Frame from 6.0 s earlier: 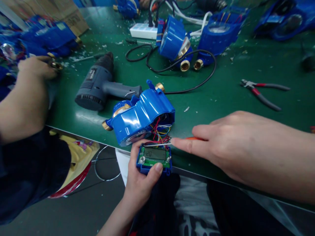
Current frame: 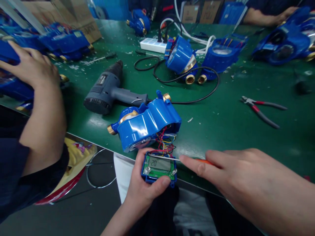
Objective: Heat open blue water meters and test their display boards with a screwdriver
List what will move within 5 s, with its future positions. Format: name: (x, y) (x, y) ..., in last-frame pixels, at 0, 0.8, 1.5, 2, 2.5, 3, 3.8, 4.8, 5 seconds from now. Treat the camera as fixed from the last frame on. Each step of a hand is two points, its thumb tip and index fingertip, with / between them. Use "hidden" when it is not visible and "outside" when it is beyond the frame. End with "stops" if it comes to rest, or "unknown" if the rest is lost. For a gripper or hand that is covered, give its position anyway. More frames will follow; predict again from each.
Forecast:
orange-handled screwdriver: (198, 162) (199, 154) (193, 157) (188, 147) (188, 144) (189, 146) (187, 142) (185, 138) (186, 137)
left hand: (170, 177)/(155, 154) (168, 174)/(156, 152) (167, 170)/(156, 151) (165, 170)/(154, 152) (163, 169)/(153, 152) (164, 168)/(154, 152) stops
right hand: (220, 169)/(186, 162) (222, 164)/(187, 156) (228, 181)/(191, 167) (208, 154)/(184, 153) (200, 152)/(178, 149) (192, 149)/(186, 155) (191, 144)/(182, 149) (196, 139)/(178, 141) (187, 140)/(174, 144)

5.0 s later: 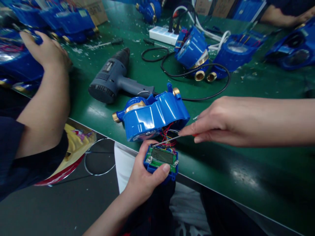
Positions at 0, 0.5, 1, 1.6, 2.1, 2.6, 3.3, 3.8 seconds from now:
orange-handled screwdriver: (193, 133) (191, 133) (190, 130) (191, 128) (190, 132) (191, 137) (189, 140) (190, 141)
left hand: (170, 163)/(158, 146) (169, 164)/(158, 147) (170, 165)/(160, 146) (170, 167)/(160, 148) (170, 167)/(160, 148) (170, 169)/(159, 148) (165, 172)/(155, 148) (164, 172)/(154, 148)
right hand: (193, 137)/(180, 139) (206, 133)/(185, 134) (201, 129)/(179, 131) (197, 133)/(179, 132) (194, 136)/(178, 134) (192, 141)/(176, 137) (191, 146)/(177, 142) (193, 147)/(177, 142)

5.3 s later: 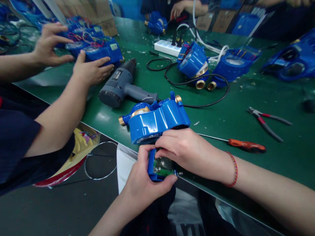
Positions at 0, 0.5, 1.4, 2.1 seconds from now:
right hand: (156, 154)/(161, 154) (159, 148)/(159, 156) (160, 151)/(159, 152) (157, 152)/(155, 154)

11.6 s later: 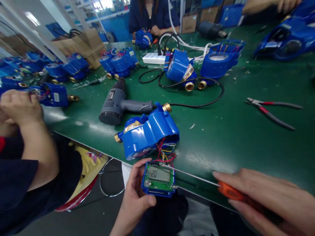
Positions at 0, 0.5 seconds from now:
orange-handled screwdriver: (221, 187) (200, 181)
right hand: (243, 200)/(222, 181) (223, 187)/(196, 173)

